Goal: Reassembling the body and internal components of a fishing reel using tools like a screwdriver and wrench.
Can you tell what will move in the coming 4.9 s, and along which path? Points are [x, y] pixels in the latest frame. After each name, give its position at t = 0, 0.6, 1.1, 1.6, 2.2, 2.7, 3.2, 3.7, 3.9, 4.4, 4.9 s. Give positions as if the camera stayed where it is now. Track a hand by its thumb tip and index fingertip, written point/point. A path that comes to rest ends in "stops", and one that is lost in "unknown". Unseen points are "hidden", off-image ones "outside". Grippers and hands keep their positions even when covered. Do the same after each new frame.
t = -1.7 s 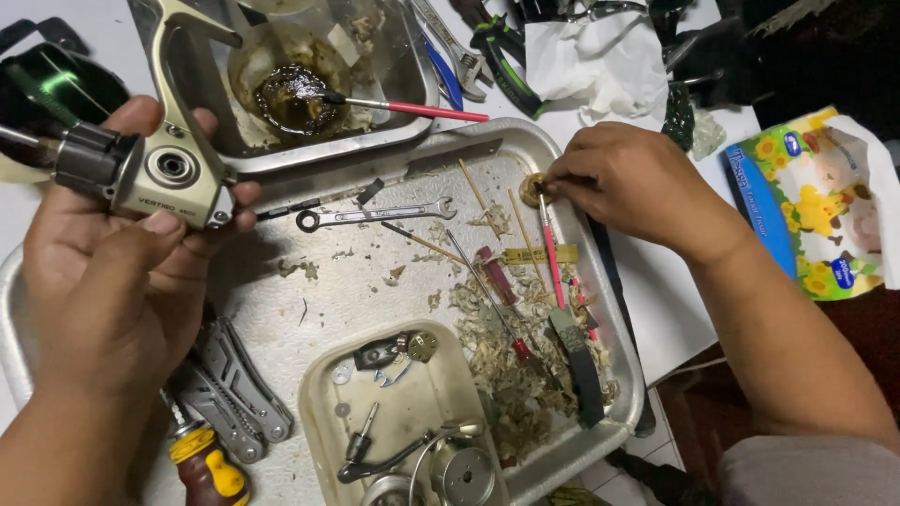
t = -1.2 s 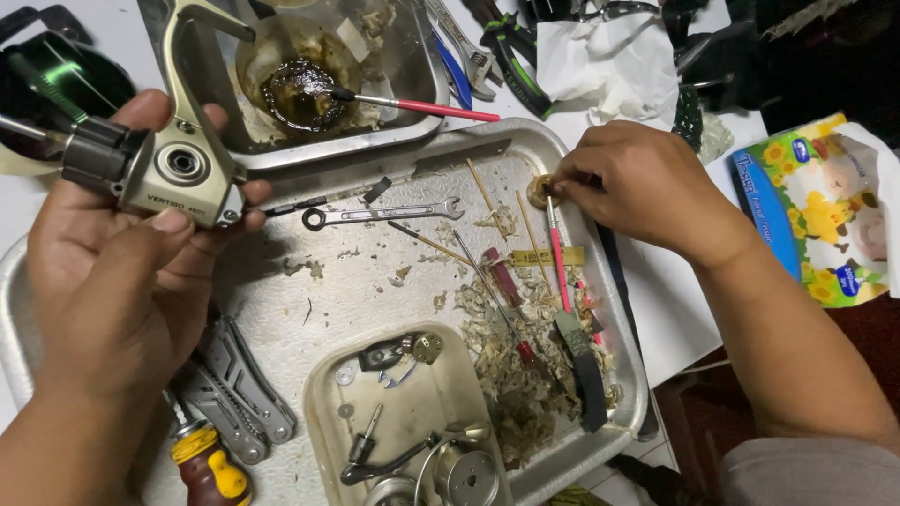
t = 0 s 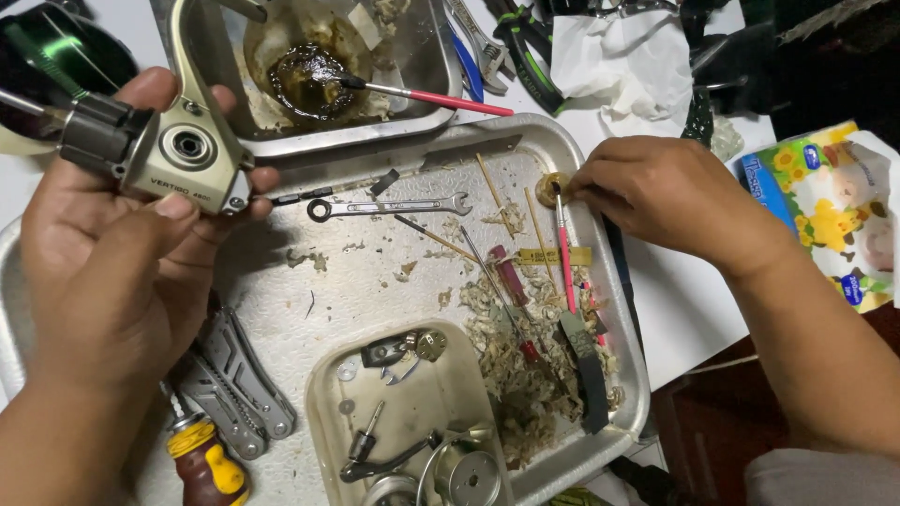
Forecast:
champagne fishing reel body: [180, 149] [177, 148] [183, 146] [209, 155] [279, 193] [267, 186] [266, 183] [253, 182] stops
left hand: [188, 210]/[172, 88] [191, 208]/[167, 86] [195, 207]/[173, 85] [223, 216]/[189, 95] [305, 253]/[275, 119] [305, 247]/[274, 121] [299, 244]/[289, 149] [298, 242]/[250, 110] [296, 241]/[240, 105] [297, 243]/[242, 109] [299, 236]/[220, 97]
right hand: [582, 195]/[575, 184] [575, 194]/[570, 185] [581, 199]/[571, 187] [586, 194]/[583, 187] [330, 230]/[321, 206] [291, 222]/[281, 198] [279, 223]/[275, 200] [271, 219]/[276, 201] [275, 220]/[279, 203] [279, 219]/[275, 205] [271, 217]/[278, 197]

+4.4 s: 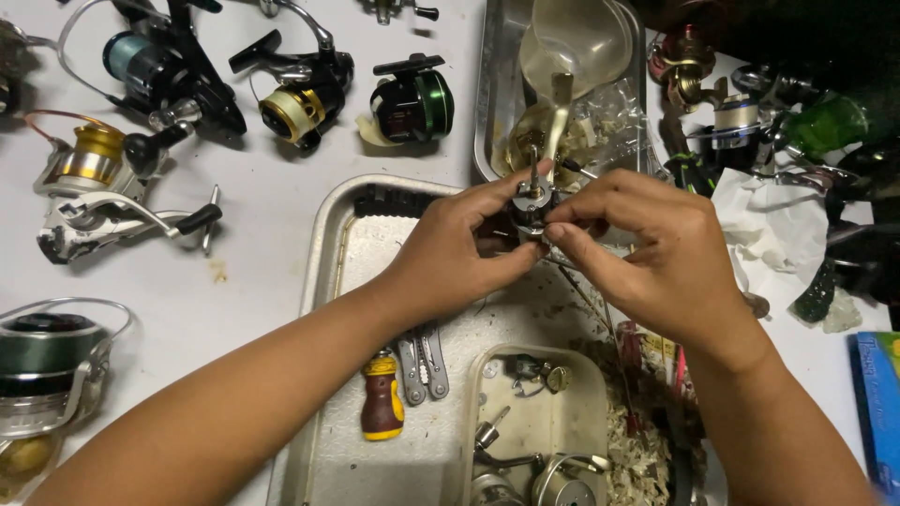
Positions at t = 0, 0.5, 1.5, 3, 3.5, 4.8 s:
champagne fishing reel body: [532, 205] [532, 203] [530, 201] [499, 174] [499, 175] [505, 193]
long screwdriver with red and clear handle: [633, 408] [633, 408] [633, 408] [633, 408] [627, 406] [745, 201]
left hand: [540, 251]/[549, 160] [542, 247]/[547, 150] [543, 246]/[550, 149] [502, 205]/[499, 136] [499, 206]/[498, 137] [535, 212]/[529, 176]
right hand: [552, 231]/[547, 222] [548, 227]/[555, 217] [547, 222]/[549, 211] [740, 419]/[742, 379] [625, 437]/[631, 405] [878, 223]/[899, 152]

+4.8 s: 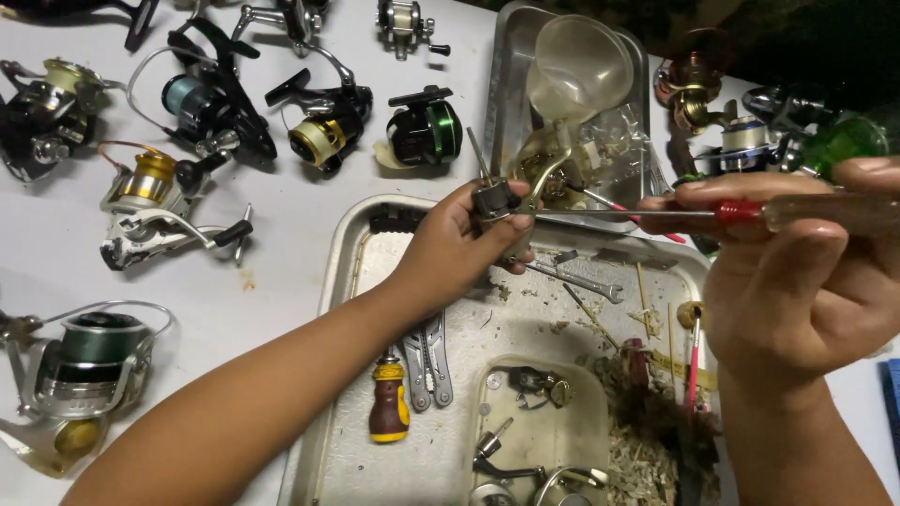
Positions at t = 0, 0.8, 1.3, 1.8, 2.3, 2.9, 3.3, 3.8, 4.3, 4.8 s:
long screwdriver with red and clear handle: [710, 212] [677, 211] [676, 218] [676, 222] [680, 222] [681, 238] [677, 236] [688, 235] [689, 247] [687, 246]
right hand: [827, 231]/[843, 166] [783, 228]/[732, 206] [777, 239]/[714, 203] [761, 229]/[730, 236] [804, 268]/[783, 198] [788, 265]/[787, 236] [778, 277]/[785, 222] [820, 268]/[816, 226] [802, 275]/[789, 257] [817, 305]/[799, 234]

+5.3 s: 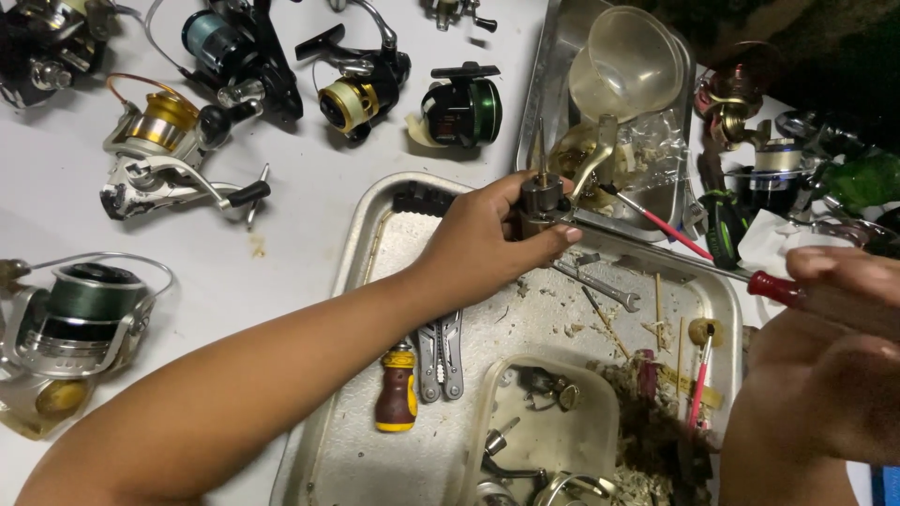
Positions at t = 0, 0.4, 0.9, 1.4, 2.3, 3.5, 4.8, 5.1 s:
long screwdriver with red and clear handle: [742, 278] [742, 284] [843, 256] [808, 252] [799, 245] [787, 269] [771, 277] [767, 272]
left hand: [577, 238]/[572, 198] [576, 237]/[571, 196] [577, 232]/[574, 190] [572, 225]/[573, 187] [574, 226]/[574, 184] [566, 223]/[573, 183] [577, 240]/[575, 193] [575, 240]/[577, 190]
right hand: [883, 345]/[864, 281] [821, 320]/[828, 293] outside outside/[876, 242] outside/[865, 238] [892, 317]/[852, 270] outside outside

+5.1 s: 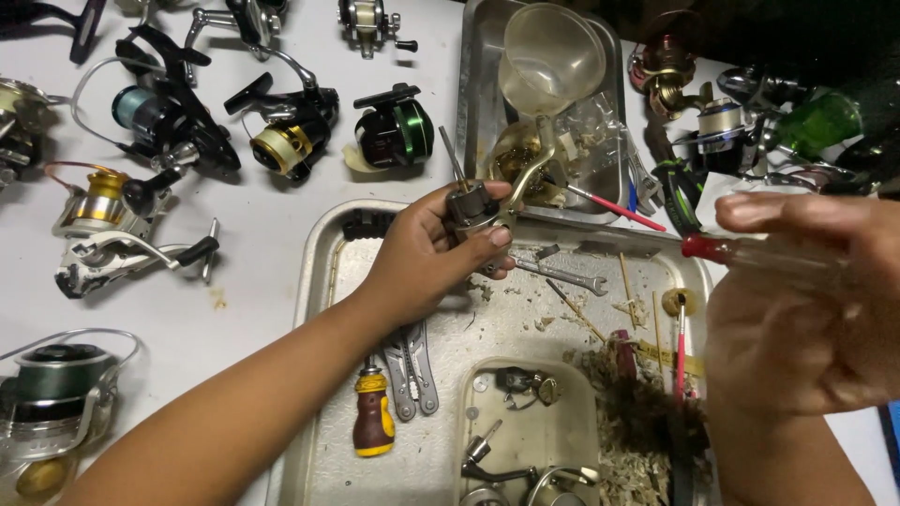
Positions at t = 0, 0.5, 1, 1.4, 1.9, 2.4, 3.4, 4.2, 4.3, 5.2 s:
champagne fishing reel body: [482, 219] [482, 219] [485, 222] [482, 219] [485, 219] [481, 215] [486, 221] [500, 218] stops
long screwdriver with red and clear handle: [679, 243] [667, 246] [681, 235] [665, 244] [671, 238] [663, 237] [666, 215] [719, 264] stops
right hand: [814, 311]/[822, 219] [774, 295]/[762, 249] [811, 280]/[832, 209] [771, 267]/[862, 243] [762, 277]/[866, 224] [730, 247]/[824, 247] [696, 221]/[776, 167] [823, 273]/[890, 203] [828, 271]/[883, 199] [820, 269]/[874, 194]

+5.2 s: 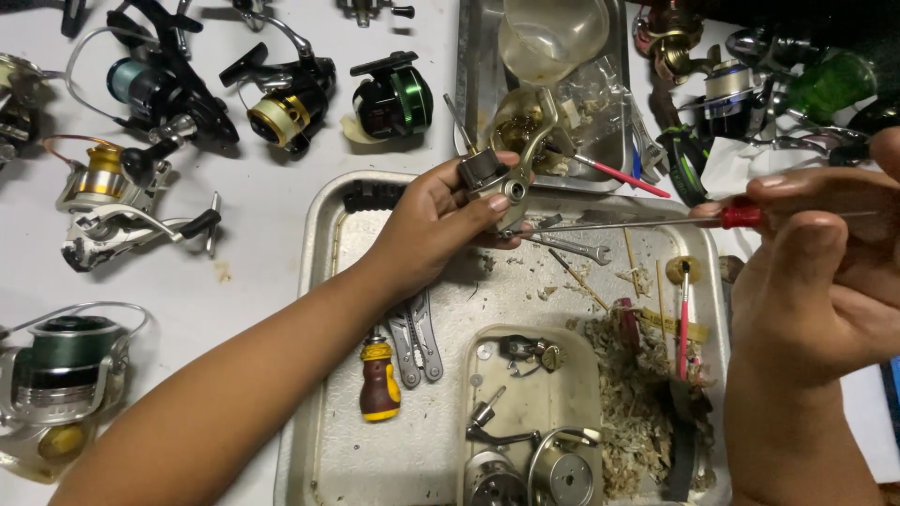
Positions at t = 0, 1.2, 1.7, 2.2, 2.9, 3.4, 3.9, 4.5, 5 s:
champagne fishing reel body: [502, 188] [497, 180] [494, 178] [492, 178] [472, 188] [485, 182] [498, 180] stops
long screwdriver with red and clear handle: [716, 218] [619, 158] [633, 157] [643, 154] hidden hidden [647, 154] [632, 161] [630, 155]
left hand: [508, 204]/[517, 163] [492, 188]/[506, 154] [486, 184]/[503, 161] [484, 185]/[504, 154] [458, 185]/[437, 199] [474, 184]/[456, 199] [489, 187]/[506, 155] stops
right hand: [824, 218]/[882, 139] [611, 109]/[712, 26] [742, 111]/[743, 3] [673, 91]/[705, 20] [727, 101]/[858, 21] [662, 121]/[750, 30] [648, 78]/outside [655, 81]/outside [743, 79]/outside

